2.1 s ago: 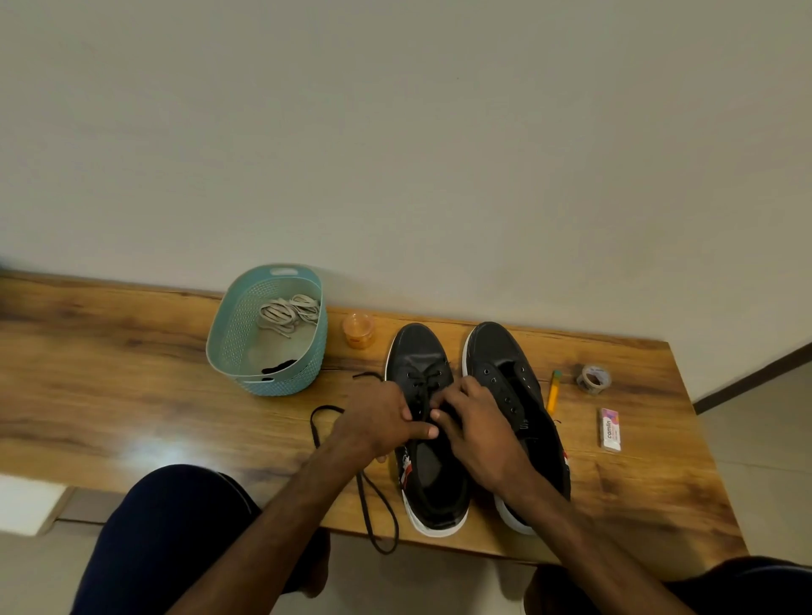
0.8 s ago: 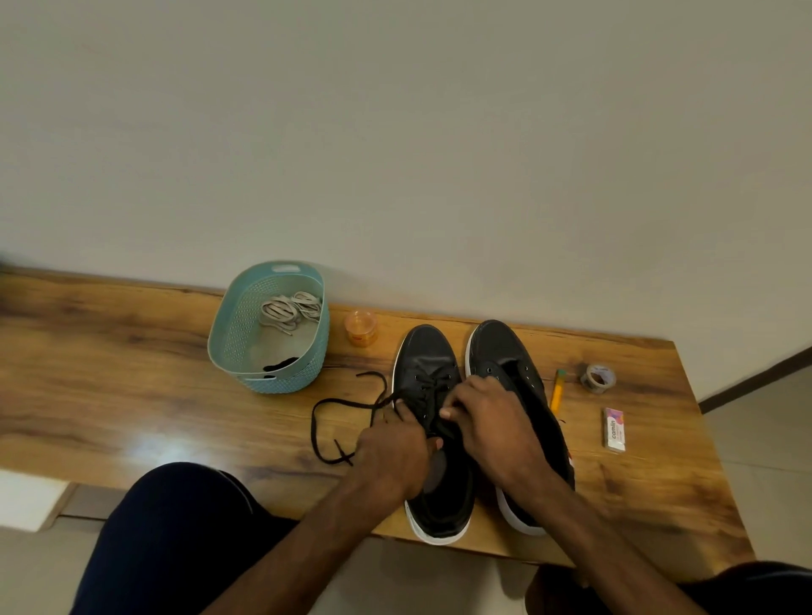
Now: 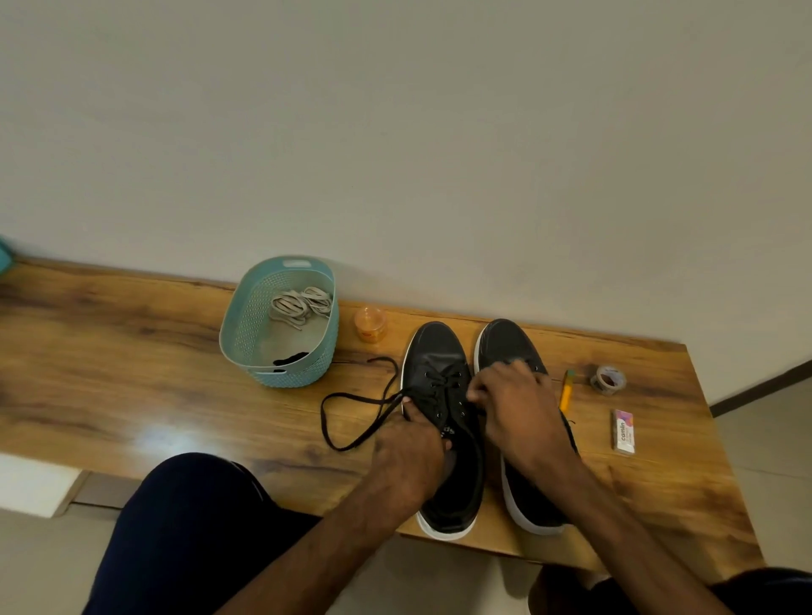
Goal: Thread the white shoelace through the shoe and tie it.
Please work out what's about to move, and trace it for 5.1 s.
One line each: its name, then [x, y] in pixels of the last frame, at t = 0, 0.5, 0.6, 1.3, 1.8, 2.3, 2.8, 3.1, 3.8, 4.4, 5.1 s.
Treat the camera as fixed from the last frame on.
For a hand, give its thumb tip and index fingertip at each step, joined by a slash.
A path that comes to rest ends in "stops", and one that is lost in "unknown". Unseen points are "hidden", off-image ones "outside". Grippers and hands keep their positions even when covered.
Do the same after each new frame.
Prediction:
black shoelace: [409, 394] [410, 392] [412, 393] [429, 385] [440, 381] [447, 389] [446, 394] [455, 388] [450, 391] [461, 385] [517, 385]
left hand: [444, 438]/[403, 389] [445, 438]/[404, 397] [444, 438]/[400, 393] [432, 430]/[423, 427] [410, 415]/[406, 389] [422, 432]/[417, 420] [423, 436]/[417, 423] [423, 434]/[418, 424] [426, 441]/[411, 416] [426, 441]/[414, 411] [431, 439]/[412, 401]
right hand: [481, 391]/[469, 389] [472, 395]/[463, 373] [471, 405]/[457, 392] [459, 399]/[446, 372] [453, 400]/[452, 389] [467, 396]/[462, 400] [453, 399]/[452, 406] [467, 394]/[480, 404] [452, 402]/[456, 393] [478, 383]/[477, 366] [565, 340]/[562, 342]

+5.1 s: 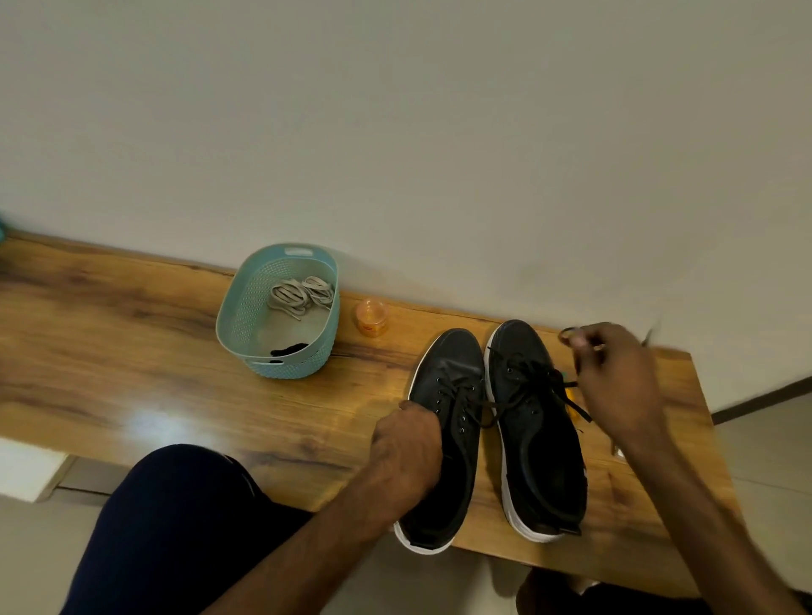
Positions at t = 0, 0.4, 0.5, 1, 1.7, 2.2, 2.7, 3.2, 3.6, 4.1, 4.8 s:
black shoelace: [520, 387] [535, 376] [536, 375] [534, 379] [508, 385] [510, 385] [468, 394] [418, 386] [458, 396] [421, 393] [355, 384]
left hand: [429, 437]/[411, 397] [453, 396]/[461, 381] [450, 400]/[460, 388] [447, 362]/[442, 391] [403, 349]/[413, 357] [432, 387]/[442, 383] [427, 388]/[433, 368] [294, 332]/[290, 316] [443, 391]/[444, 385] [381, 362]/[374, 358] [432, 387]/[437, 384]
right hand: [573, 342]/[569, 345] [448, 417]/[470, 421] [435, 436]/[465, 431] [458, 425]/[466, 433] [458, 420]/[465, 430] [456, 419]/[461, 428] [457, 420]/[461, 430] [458, 417]/[462, 428] [456, 418]/[462, 427] [443, 410]/[467, 443] [424, 440]/[455, 420]

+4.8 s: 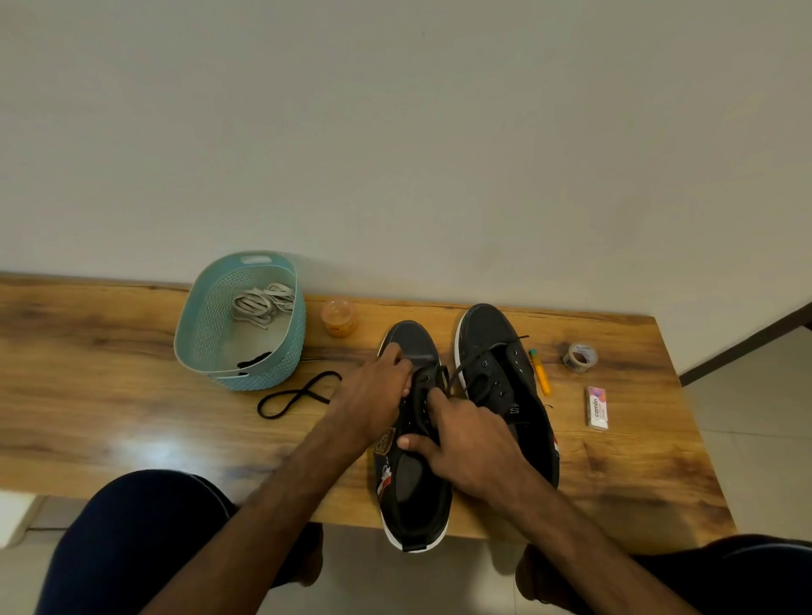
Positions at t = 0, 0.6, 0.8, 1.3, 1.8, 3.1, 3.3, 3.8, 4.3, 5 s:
black shoelace: [324, 389] [412, 376] [386, 371] [417, 373] [414, 378] [299, 389] [299, 389] [340, 399] [324, 391] [305, 385]
left hand: [403, 383]/[407, 379] [394, 370]/[402, 359] [353, 349]/[367, 342] [416, 365]/[406, 375] [402, 364]/[400, 345] [395, 372]/[390, 354] [402, 376]/[395, 359] [341, 354]/[331, 329] [259, 324]/[252, 315] [411, 396]/[398, 377]
right hand: [396, 437]/[427, 413] [418, 436]/[421, 385] [432, 438]/[431, 385] [431, 439]/[455, 391] [423, 423]/[454, 373] [433, 421]/[451, 361] [431, 423]/[444, 358] [431, 412]/[451, 356] [436, 413]/[458, 358] [425, 395]/[414, 359]

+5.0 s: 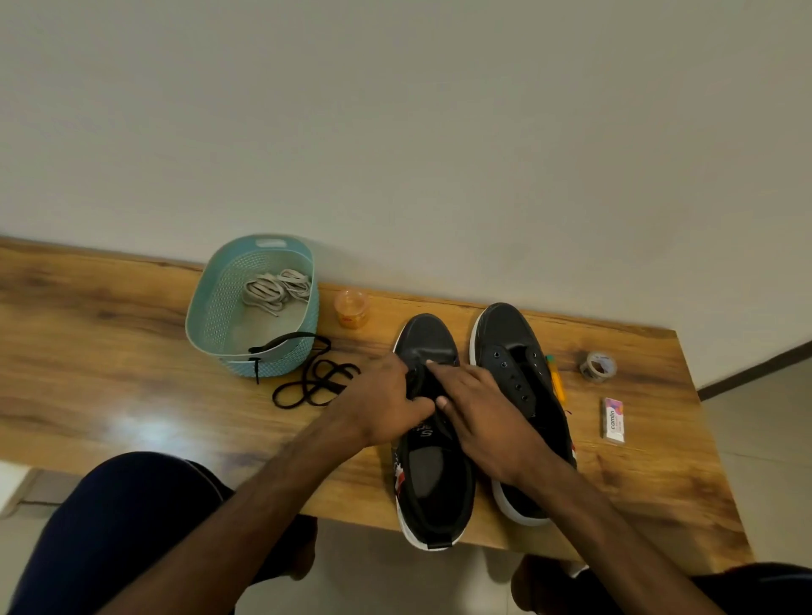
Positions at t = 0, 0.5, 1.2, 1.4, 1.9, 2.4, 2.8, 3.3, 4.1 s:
black shoelace: [317, 375] [346, 378] [373, 365] [371, 364] [404, 362] [372, 364] [483, 356] [378, 365] [373, 365]
left hand: [426, 394]/[412, 374] [432, 429]/[400, 367] [428, 415]/[405, 353] [431, 415]/[406, 354] [427, 417]/[402, 354] [430, 418]/[405, 356] [427, 421]/[401, 358] [430, 420]/[403, 359] [446, 383]/[454, 334]
right hand: [440, 394]/[430, 357] [454, 383]/[458, 399] [490, 383]/[508, 412] [441, 392]/[458, 387] [565, 359]/[568, 370] [448, 395]/[456, 391] [660, 286]/[652, 291] [445, 392]/[435, 365] [487, 368]/[472, 341]

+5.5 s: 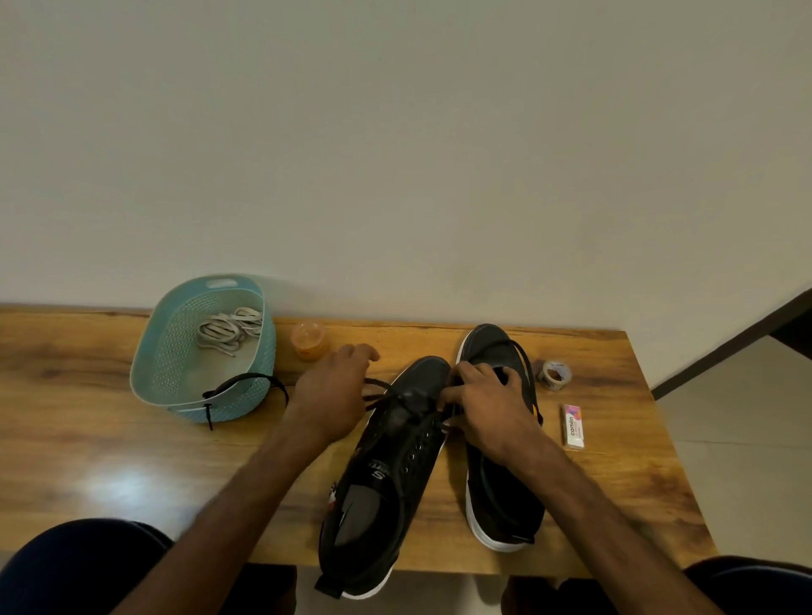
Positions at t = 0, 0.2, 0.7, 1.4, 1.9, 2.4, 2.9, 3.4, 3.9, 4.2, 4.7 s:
black sneaker with white sole: [390, 472] [391, 475] [387, 475] [385, 473] [392, 470] [390, 468] [394, 469] [404, 469] stops
black shoelace: [384, 392] [287, 397] [286, 399] [280, 383] [291, 380] [299, 385] [301, 377] [338, 381] [362, 386] [368, 383] [390, 370]
left hand: [358, 385]/[377, 355] [411, 404]/[428, 382] [404, 384]/[397, 375] [373, 372]/[379, 348] [405, 399]/[413, 384] [227, 318]/[228, 318] [394, 406]/[382, 392] [416, 416]/[380, 398] [417, 425]/[381, 397] [416, 429]/[371, 381] [418, 424]/[369, 381]
right hand: [441, 416]/[434, 406] [442, 415]/[433, 405] [439, 415]/[431, 409] [442, 415]/[436, 407] [440, 415]/[438, 403] [440, 419]/[439, 406] [414, 407]/[411, 393] [464, 347]/[450, 349] [423, 403]/[423, 398] [418, 416]/[417, 392] [504, 307]/[504, 305]

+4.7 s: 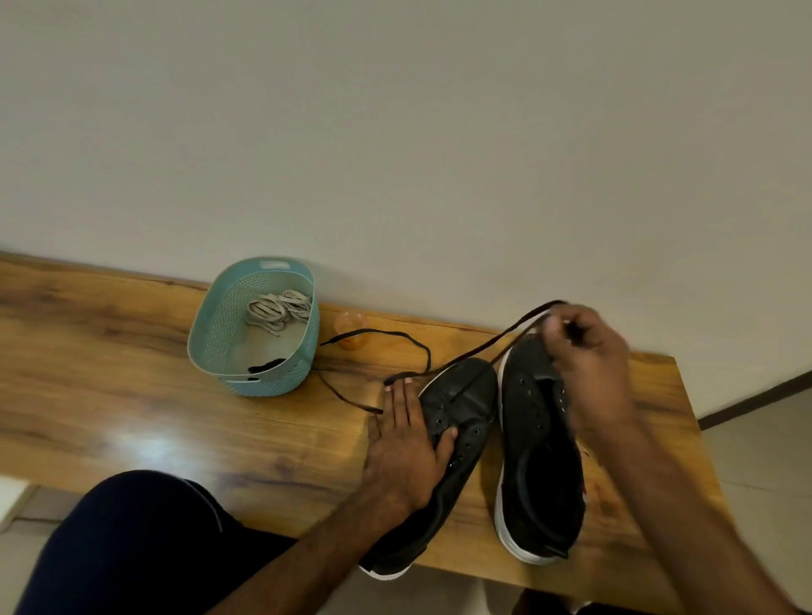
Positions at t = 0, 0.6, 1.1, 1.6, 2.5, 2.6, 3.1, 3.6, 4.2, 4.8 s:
black sneaker with white sole: [438, 468] [438, 470] [441, 464] [439, 467] [426, 440] [427, 440] [430, 470] stops
black shoelace: [438, 368] [423, 373] [502, 347] [429, 363] [464, 334] [464, 334] [494, 414] [461, 486] [451, 382] [397, 394]
left hand: [457, 424]/[408, 376] [452, 427]/[406, 377] [446, 418]/[395, 378] [449, 421]/[396, 382] [427, 371]/[415, 378] [424, 369]/[416, 381] [487, 433]/[493, 435] [412, 383]/[420, 305] [351, 410]/[339, 338] [330, 371]/[315, 404]
right hand: [561, 318]/[563, 315] [449, 413]/[458, 397] [589, 330]/[583, 326] [451, 409]/[450, 391] [503, 369]/[495, 365] [497, 368]/[488, 361] [515, 409]/[523, 397] [559, 462]/[517, 514] unknown

